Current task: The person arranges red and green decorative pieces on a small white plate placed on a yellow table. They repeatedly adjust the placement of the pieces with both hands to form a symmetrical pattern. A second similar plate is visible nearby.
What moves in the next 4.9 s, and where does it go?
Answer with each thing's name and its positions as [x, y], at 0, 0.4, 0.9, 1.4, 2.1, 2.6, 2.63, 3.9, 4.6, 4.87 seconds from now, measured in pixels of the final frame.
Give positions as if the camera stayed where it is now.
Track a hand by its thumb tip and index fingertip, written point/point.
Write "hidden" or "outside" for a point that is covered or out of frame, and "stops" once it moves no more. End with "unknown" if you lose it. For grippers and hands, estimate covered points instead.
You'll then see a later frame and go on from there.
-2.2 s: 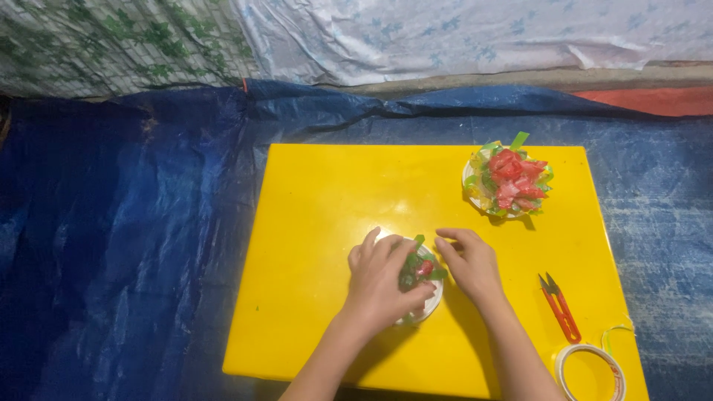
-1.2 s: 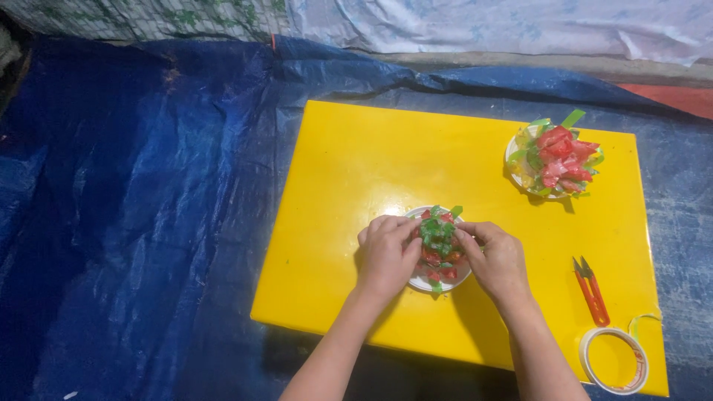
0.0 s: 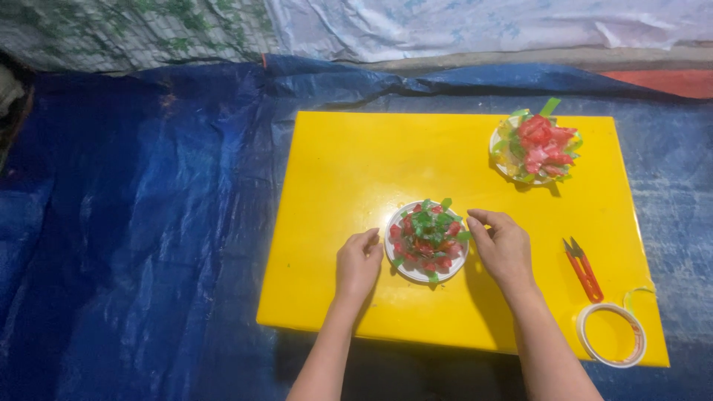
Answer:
red and green decoration on white plate: [428, 237] [428, 237] [431, 225] [432, 220] [435, 214] [430, 214] [430, 214] [432, 219] stops
left hand: [381, 248]/[378, 230] [387, 245]/[379, 228] [389, 235]/[386, 218] [392, 217]/[391, 204] [397, 224]/[387, 211] [400, 223]/[391, 214] [400, 223]/[391, 214] [398, 226]/[388, 217] [402, 227]/[391, 219] [391, 229]/[387, 216]
right hand: [472, 220]/[471, 213] [482, 245]/[483, 240] [470, 240]/[466, 236] [467, 245]/[467, 243] [458, 209]/[459, 200] [450, 210]/[447, 203] [449, 210]/[447, 203] [470, 214]/[468, 205] [464, 214]/[459, 209] [469, 214]/[465, 208]

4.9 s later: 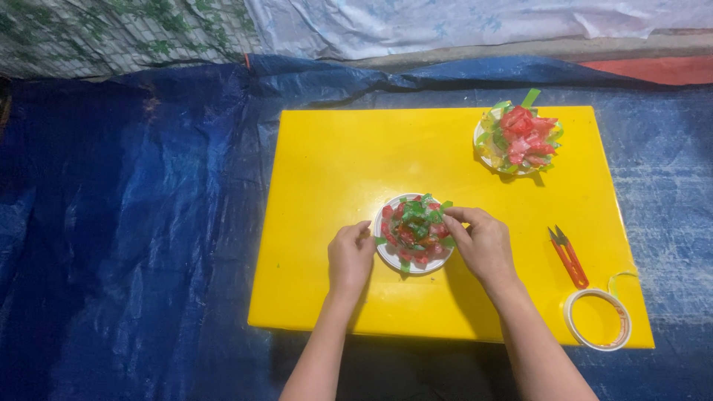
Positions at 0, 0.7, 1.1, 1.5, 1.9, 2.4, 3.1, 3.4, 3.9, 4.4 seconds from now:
red and green decoration on white plate: [414, 228] [417, 231] [413, 233] [413, 232] [419, 235] [419, 235] [420, 242] [418, 245] stops
left hand: [373, 238]/[369, 224] [401, 228]/[402, 218] [371, 239]/[369, 225] [368, 243]/[365, 226] [375, 260]/[375, 246] [377, 249]/[376, 230] [383, 243]/[384, 234] [393, 248]/[395, 236] [406, 247]/[403, 237] [407, 252]/[399, 234]
right hand: [449, 219]/[445, 213] [436, 230]/[433, 224] [467, 236]/[468, 230] [445, 262]/[451, 252] [470, 246]/[471, 236] [465, 241]/[466, 229] [444, 238]/[448, 227] [447, 233]/[450, 230] [438, 236]/[442, 234] [451, 232]/[452, 227]

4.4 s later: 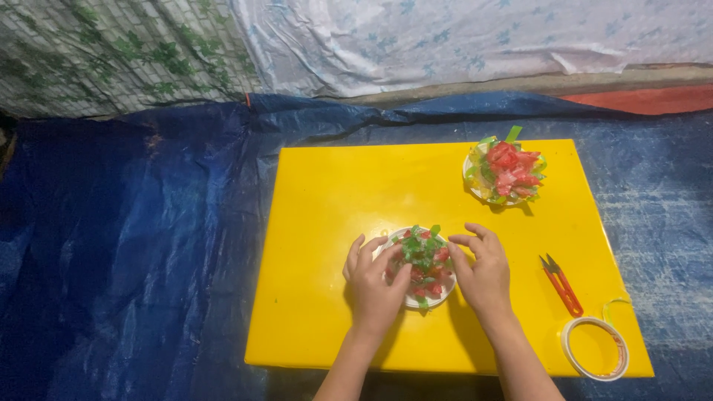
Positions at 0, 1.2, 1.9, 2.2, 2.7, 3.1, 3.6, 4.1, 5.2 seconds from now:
left hand: [409, 267]/[401, 250] [419, 245]/[420, 236] [415, 229]/[423, 232] [422, 227]/[428, 229] [427, 230]/[432, 225] [424, 231]/[429, 232] [411, 236]/[412, 229] [392, 291]/[391, 284] [418, 290]/[413, 287]
right hand: [450, 247]/[451, 243] [442, 244]/[441, 250] [433, 224]/[437, 234] [436, 230]/[438, 236] [433, 235]/[435, 235] [433, 238]/[433, 236] [440, 235]/[440, 236] [455, 294]/[464, 286] [430, 289]/[437, 281]

